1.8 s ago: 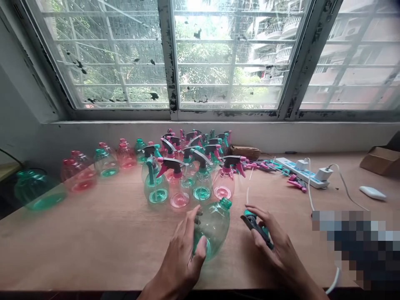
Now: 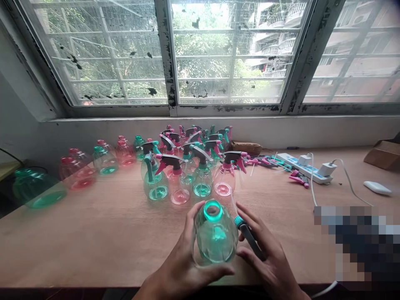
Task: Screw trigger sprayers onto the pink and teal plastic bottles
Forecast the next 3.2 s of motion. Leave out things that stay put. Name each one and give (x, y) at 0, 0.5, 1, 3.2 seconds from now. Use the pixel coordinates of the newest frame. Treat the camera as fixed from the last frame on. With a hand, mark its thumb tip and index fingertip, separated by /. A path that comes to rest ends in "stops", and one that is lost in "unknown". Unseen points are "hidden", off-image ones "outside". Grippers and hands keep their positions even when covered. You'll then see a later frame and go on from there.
translucent teal plastic bottle: (216, 234) (204, 223) (216, 229) hidden
teal and grey trigger sprayer: (249, 237) (296, 229) (267, 236) (264, 248)
left hand: (228, 265)/(210, 205) (209, 238)/(199, 200) (217, 252)/(211, 209) unknown
right hand: (239, 246)/(237, 214) (300, 220)/(286, 210) (265, 224)/(249, 219) (249, 240)/(246, 234)

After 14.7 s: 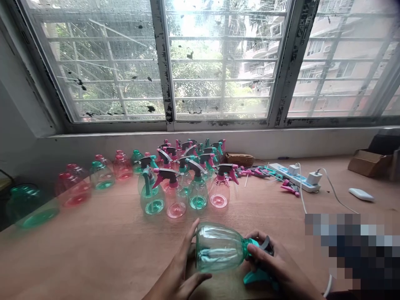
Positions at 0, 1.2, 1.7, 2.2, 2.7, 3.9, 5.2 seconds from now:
left hand: (209, 276)/(198, 221) (210, 277)/(195, 222) (211, 275)/(196, 220) (211, 271)/(195, 219) (211, 273)/(197, 220) (208, 266)/(199, 223) (209, 268)/(195, 218)

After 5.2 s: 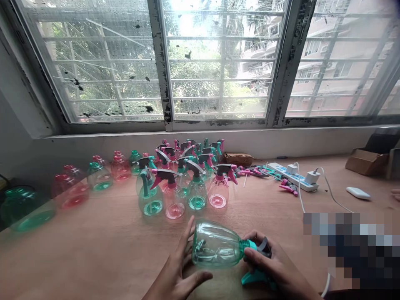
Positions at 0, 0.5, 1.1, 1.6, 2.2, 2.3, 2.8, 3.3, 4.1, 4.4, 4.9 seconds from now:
translucent teal plastic bottle: (217, 245) (217, 245) (217, 243) (218, 247) (218, 249) (219, 248) (219, 255) (218, 249) stops
left hand: (208, 269)/(194, 219) (208, 273)/(194, 220) (205, 265)/(194, 221) (207, 269)/(195, 221) (205, 273)/(196, 222) (208, 275)/(199, 222) (209, 285)/(197, 224) (209, 278)/(195, 220) (208, 272)/(196, 220) (209, 275)/(195, 224) (209, 277)/(195, 223)

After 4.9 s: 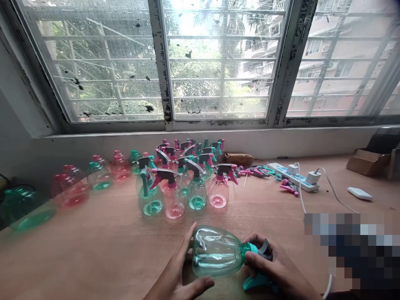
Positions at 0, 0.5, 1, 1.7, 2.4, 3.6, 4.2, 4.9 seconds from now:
left hand: (209, 278)/(195, 224) (208, 275)/(196, 225) (207, 284)/(194, 226) (205, 277)/(196, 227) (206, 285)/(197, 228) stops

